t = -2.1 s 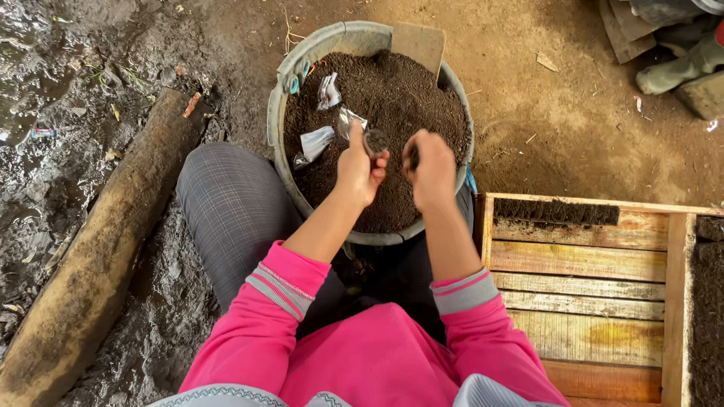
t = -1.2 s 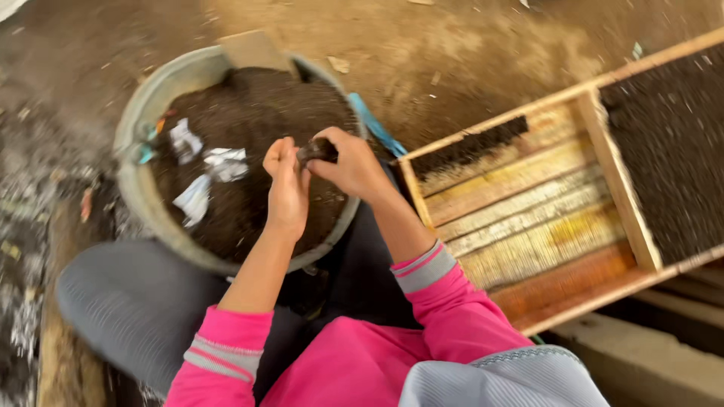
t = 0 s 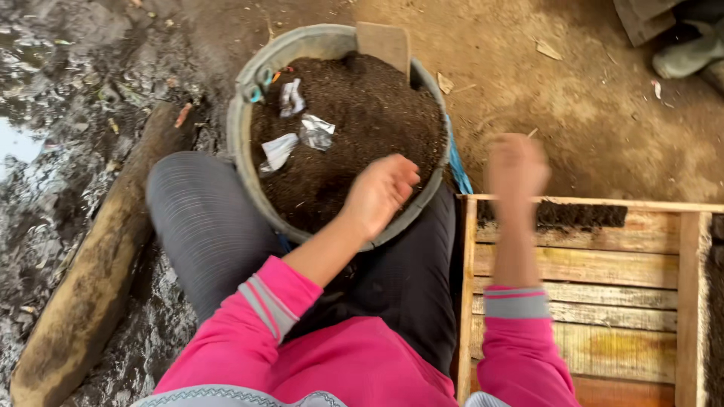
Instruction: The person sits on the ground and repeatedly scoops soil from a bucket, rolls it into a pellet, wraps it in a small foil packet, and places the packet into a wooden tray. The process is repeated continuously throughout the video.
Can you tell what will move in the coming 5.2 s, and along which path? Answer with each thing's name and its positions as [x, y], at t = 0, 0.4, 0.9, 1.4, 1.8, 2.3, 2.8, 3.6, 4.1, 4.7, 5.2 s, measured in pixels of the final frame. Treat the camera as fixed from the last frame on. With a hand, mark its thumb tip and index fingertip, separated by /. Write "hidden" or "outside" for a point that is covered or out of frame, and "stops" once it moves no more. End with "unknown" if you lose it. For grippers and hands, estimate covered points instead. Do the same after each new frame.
small clear plastic soil bag: [317, 132] [311, 137] [317, 130] [315, 136] [339, 145] [334, 151] [300, 142] [320, 152] [495, 169] [629, 220] [618, 215]
left hand: [405, 166]/[413, 166] [263, 114]/[258, 111] [330, 132]/[325, 139] [306, 131]/[308, 132] [333, 142]/[338, 132] [337, 155]/[345, 142] [286, 121]/[304, 137] [314, 134]/[327, 151] [384, 139]/[421, 142] [482, 238]/[492, 243] [377, 179]/[374, 171]
right hand: [500, 150]/[498, 136] [313, 143]/[318, 143] [319, 149]/[325, 141] [357, 127]/[375, 120] [384, 108]/[372, 112] [348, 162]/[341, 111] [332, 136]/[337, 146] [322, 127]/[340, 110] [480, 172]/[498, 163] [623, 220]/[622, 213] [500, 135]/[500, 128]

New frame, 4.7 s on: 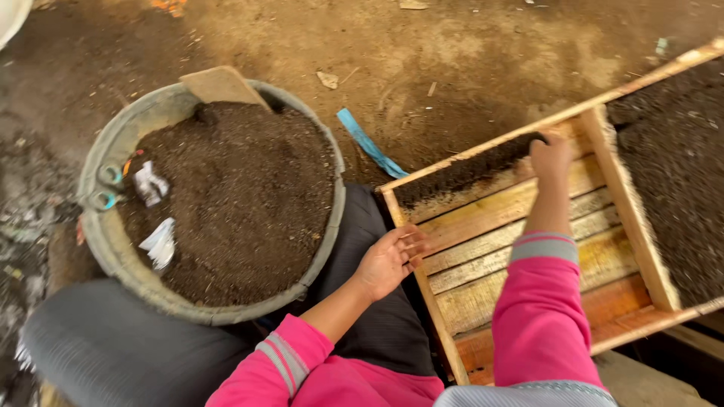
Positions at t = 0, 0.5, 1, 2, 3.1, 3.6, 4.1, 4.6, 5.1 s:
small clear plastic soil bag: hidden hidden [165, 228] [159, 225] [190, 232] [193, 232] [236, 223] [375, 181] [547, 136]
left hand: [403, 228]/[416, 228] [270, 224]/[266, 216] [173, 230]/[169, 231] [156, 217]/[165, 214] [158, 216]/[180, 219] [165, 211]/[208, 220] [221, 209]/[249, 219] [322, 200]/[307, 177] [448, 266]/[455, 247]
right hand: [535, 141]/[532, 135] [375, 124]/[370, 118] [217, 220]/[220, 210] [206, 216]/[224, 214] [193, 233]/[203, 204] [235, 230]/[253, 237] [208, 214]/[194, 213] [364, 187]/[377, 169] [549, 135]/[550, 131]

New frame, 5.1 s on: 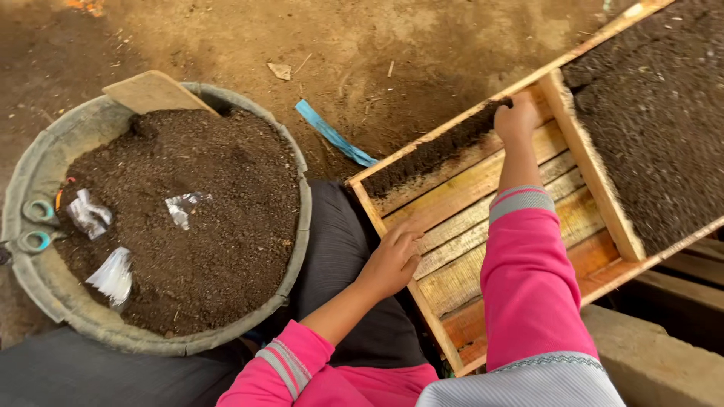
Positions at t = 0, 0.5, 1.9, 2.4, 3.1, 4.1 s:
small clear plastic soil bag: [184, 208] [184, 208] [136, 240] [173, 230] [319, 182] [508, 107]
left hand: [420, 255]/[425, 235] [317, 243]/[326, 226] [93, 266]/[98, 270] [161, 246]/[153, 234] [227, 234]/[213, 227] [410, 242]/[416, 234]
right hand: [505, 105]/[506, 101] [414, 100]/[401, 81] [159, 222]/[162, 212] [155, 187]/[158, 206] [306, 195]/[313, 171] [527, 100]/[508, 101]

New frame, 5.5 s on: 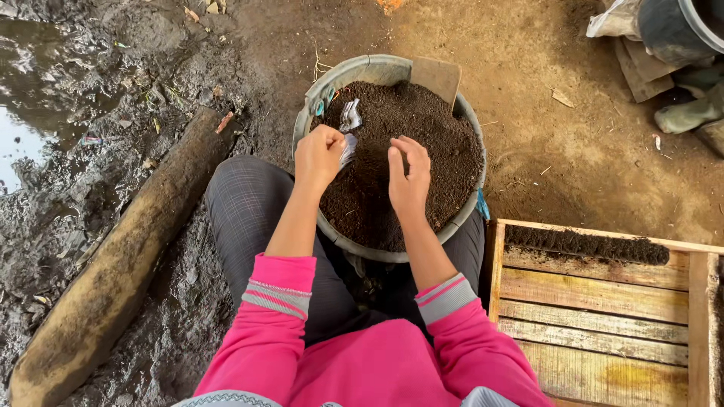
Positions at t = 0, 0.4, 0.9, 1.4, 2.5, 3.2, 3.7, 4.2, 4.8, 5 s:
small clear plastic soil bag: [346, 148] [352, 141] [364, 133] [414, 172] [366, 159] [399, 177] [399, 172] [453, 171] [697, 269] [686, 255]
left hand: [343, 144]/[340, 142] [353, 142]/[346, 147] [354, 136]/[364, 143] [408, 171]/[412, 165] [350, 145]/[367, 151] [392, 157]/[404, 170] [386, 153]/[398, 167] [419, 178]/[420, 142] [539, 277]/[570, 259] [532, 268]/[564, 252]
right hand: [395, 149]/[391, 141] [354, 147]/[355, 142] [408, 161]/[411, 165] [460, 143]/[444, 148] [406, 158]/[407, 155] [437, 124]/[428, 142] [425, 140]/[418, 134] [444, 183]/[454, 163] [682, 271]/[693, 271] [677, 256]/[680, 251]

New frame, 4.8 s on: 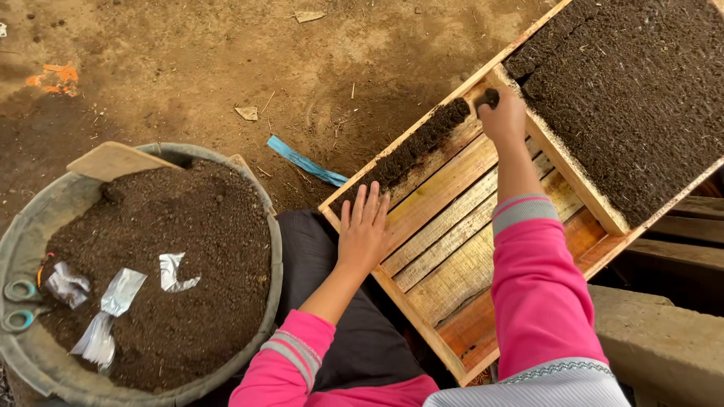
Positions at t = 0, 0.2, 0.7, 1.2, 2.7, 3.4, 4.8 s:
small clear plastic soil bag: [488, 101] [470, 98] [466, 102] [443, 119] stops
small clear plastic soil bag: [174, 274] [174, 274] [174, 274] [174, 274] [111, 316] [143, 300] [97, 351]
left hand: [383, 229]/[386, 197] [375, 223]/[380, 192] [383, 222]/[380, 198] [147, 299]/[133, 282] [89, 330]/[86, 333] [153, 308]/[144, 293] [106, 310]/[144, 300]
right hand: [481, 110]/[489, 102] [466, 104]/[467, 95] [466, 105]/[459, 97] [205, 249]/[198, 237] [157, 283]/[177, 258] [110, 265]/[103, 279] [49, 300]/[56, 324]

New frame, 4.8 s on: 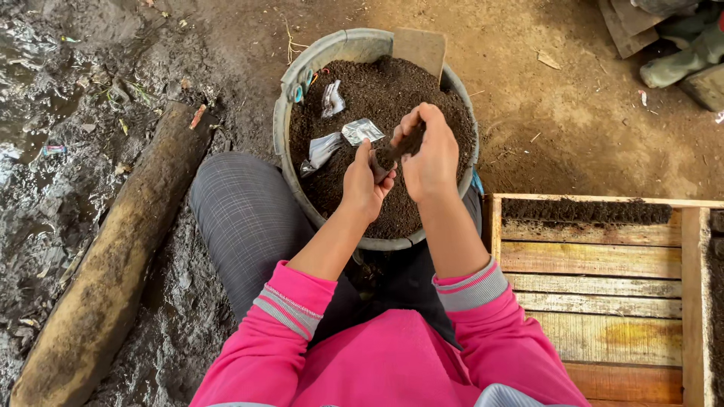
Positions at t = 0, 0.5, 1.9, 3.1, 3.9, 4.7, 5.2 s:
small clear plastic soil bag: [381, 162] [395, 148] [692, 210] [679, 216] stops
small clear plastic soil bag: [362, 131] [362, 131] [362, 131] [384, 139] [373, 129] [392, 162] [402, 152]
left hand: [368, 141]/[386, 156] [367, 135]/[382, 136] [523, 254]/[544, 238] [380, 139]/[385, 130] [358, 130]/[364, 130] [383, 158]/[389, 149] [346, 118]/[341, 117]
right hand: [427, 108]/[418, 125] [385, 156]/[395, 134] [672, 216]/[667, 211] [390, 140]/[386, 137] [378, 143]/[389, 144] [408, 148]/[399, 106] [396, 156]/[397, 140]

